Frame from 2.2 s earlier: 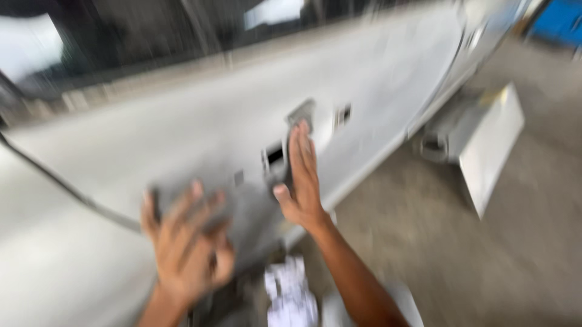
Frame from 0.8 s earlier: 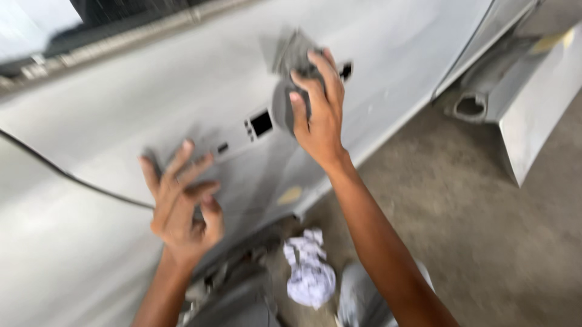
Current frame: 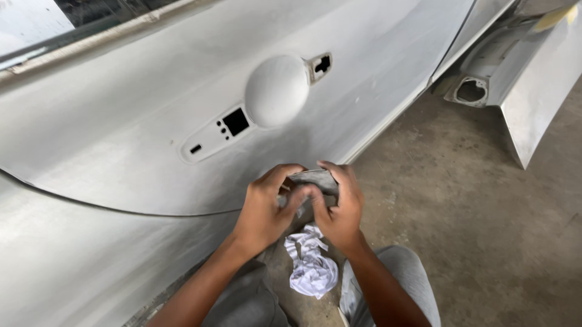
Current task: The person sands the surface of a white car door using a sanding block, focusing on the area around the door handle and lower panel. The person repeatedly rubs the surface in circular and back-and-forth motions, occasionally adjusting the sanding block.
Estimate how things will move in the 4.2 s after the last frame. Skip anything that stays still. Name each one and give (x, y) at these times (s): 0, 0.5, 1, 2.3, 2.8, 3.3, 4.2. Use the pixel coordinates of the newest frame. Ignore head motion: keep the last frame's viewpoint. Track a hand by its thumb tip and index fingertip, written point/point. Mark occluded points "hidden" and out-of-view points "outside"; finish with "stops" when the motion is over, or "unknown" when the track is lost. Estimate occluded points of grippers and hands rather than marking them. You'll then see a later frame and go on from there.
folded gray sandpaper with yellow backing: (314, 181) (328, 183) (325, 182) (330, 194) (328, 189) (324, 194) (325, 179)
left hand: (298, 191)/(290, 166) (341, 202)/(325, 169) (302, 161)/(298, 168) (325, 191)/(331, 183) (324, 194)/(325, 176) (322, 199)/(322, 188) (337, 196)/(324, 165)
right hand: (313, 183)/(324, 161) (325, 207)/(331, 173) (353, 182)/(357, 162) (363, 200)/(355, 192) (357, 189)/(351, 181) (356, 190)/(350, 190) (336, 199)/(334, 174)

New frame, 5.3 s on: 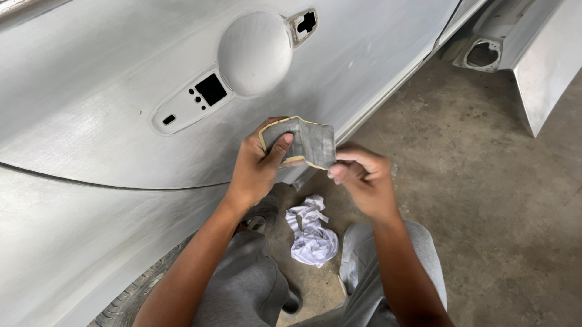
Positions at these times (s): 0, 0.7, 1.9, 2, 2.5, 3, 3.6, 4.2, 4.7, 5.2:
folded gray sandpaper with yellow backing: (302, 144) (311, 159) (279, 87) (282, 79) (267, 75) (247, 81) (256, 29) (245, 76) (259, 45) (255, 82)
left hand: (293, 138)/(299, 129) (311, 159)/(311, 154) (230, 139)/(229, 128) (226, 146)/(225, 134) (231, 182)/(221, 165) (217, 193)/(217, 185) (198, 160)/(188, 138) (185, 177)/(174, 159) (179, 173)/(180, 160) (181, 198)/(189, 186)
right hand: (334, 168)/(330, 159) (327, 170)/(328, 145) (274, 117)/(277, 84) (267, 126)/(281, 80) (256, 149)/(277, 75) (233, 159)/(254, 85) (213, 121)/(250, 51) (210, 149)/(242, 83) (237, 71)/(247, 58) (252, 99)/(253, 100)

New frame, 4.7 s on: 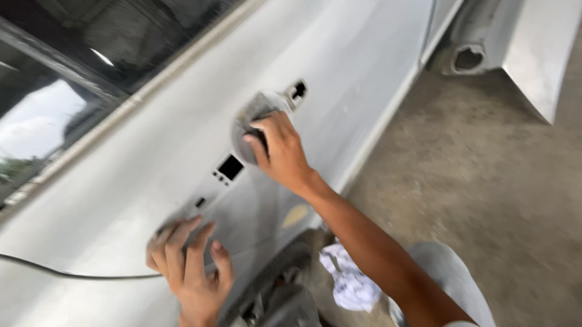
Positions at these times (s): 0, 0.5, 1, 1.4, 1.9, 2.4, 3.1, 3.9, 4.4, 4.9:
folded gray sandpaper with yellow backing: (261, 111) (264, 142) (265, 138) (257, 109) (259, 107) (264, 103) (287, 93) (288, 96) (284, 96) (288, 119)
left hand: (211, 242)/(210, 229) (216, 267)/(222, 253) (228, 265)/(232, 253) (230, 243)/(232, 238) (240, 242)/(244, 238) (229, 237)/(240, 234) (246, 234)/(254, 231) (257, 232)/(266, 234) stops
right hand: (246, 137)/(253, 124) (264, 158)/(265, 159) (260, 159)/(259, 156) (255, 142)/(256, 142) (257, 140)/(257, 141) (263, 136)/(265, 134) (270, 136)/(272, 137) (272, 138)/(279, 139) (266, 146)/(274, 146) (275, 141)/(279, 137)

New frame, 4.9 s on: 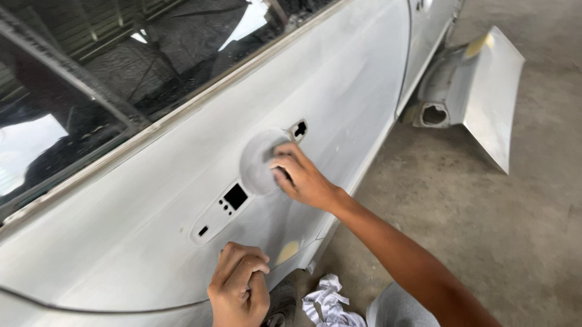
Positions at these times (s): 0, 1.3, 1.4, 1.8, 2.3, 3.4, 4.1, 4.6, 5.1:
folded gray sandpaper with yellow backing: (283, 156) (297, 132) (276, 157) (282, 128) (279, 128) (285, 114) stops
left hand: (249, 271)/(261, 274) (248, 278)/(257, 276) (253, 281)/(260, 279) (254, 263)/(259, 260) (256, 257)/(262, 257) (257, 267)/(265, 266) (252, 267)/(260, 265) (257, 262)/(264, 260) (255, 269)/(264, 264)
right hand: (269, 177)/(272, 173) (270, 189)/(277, 192) (271, 193)/(277, 196) (268, 166)/(271, 171) (270, 140)/(275, 145) (273, 135)/(277, 139) (272, 135)/(276, 139) (277, 125)/(284, 131) (279, 127)/(282, 131)

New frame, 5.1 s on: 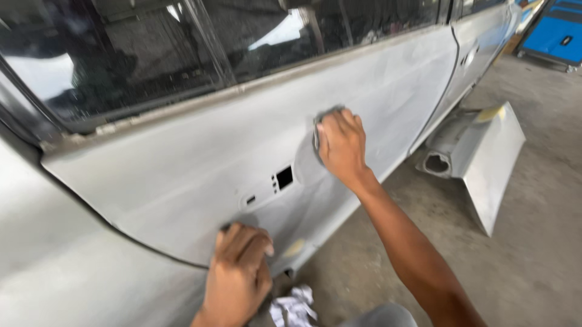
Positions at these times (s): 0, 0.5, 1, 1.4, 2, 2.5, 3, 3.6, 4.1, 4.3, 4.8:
folded gray sandpaper with yellow backing: (327, 116) (319, 135) (321, 143) (304, 152) (327, 259) outside outside hidden hidden hidden outside
left hand: (260, 256)/(272, 253) (256, 253)/(270, 248) (251, 251)/(268, 250) (255, 223)/(263, 200) (286, 227)/(311, 199) (303, 228)/(296, 196) (268, 248)/(239, 201) (312, 235)/(295, 176) (330, 200)/(328, 151) (326, 183)/(328, 141) (333, 182)/(329, 137)
right hand: (314, 128)/(316, 133) (303, 157)/(306, 162) (294, 161)/(297, 168) (274, 195)/(288, 155) (317, 284)/(315, 280) (343, 319)/(330, 314) outside outside (349, 320)/(346, 317) (344, 317)/(343, 315) (325, 326)/(323, 326)

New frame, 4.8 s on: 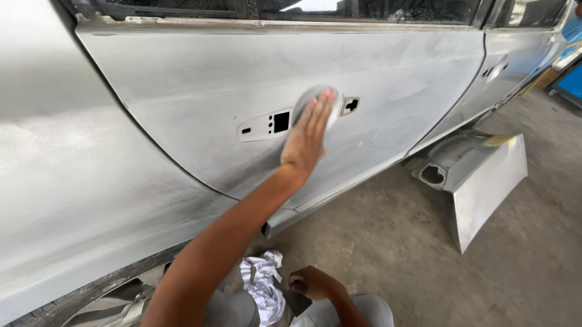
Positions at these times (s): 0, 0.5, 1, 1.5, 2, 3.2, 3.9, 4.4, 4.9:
folded gray sandpaper with yellow backing: (297, 301) (299, 293) (329, 240) (322, 235) outside (312, 240) (297, 200) (331, 238) (331, 241)
left hand: (327, 157)/(335, 112) (326, 185)/(330, 143) (322, 231)/(329, 219) (317, 234)/(316, 233) outside (309, 236)/(317, 219) (308, 222)/(299, 201) (317, 239)/(316, 232) (333, 246)/(319, 234)
right hand: (285, 284)/(284, 285) (288, 275)/(287, 275) (344, 223)/(339, 223) (332, 239)/(318, 229) (305, 259)/(303, 270) (325, 248)/(322, 250) (307, 247)/(304, 239) (322, 244)/(349, 230) (325, 244)/(329, 228)

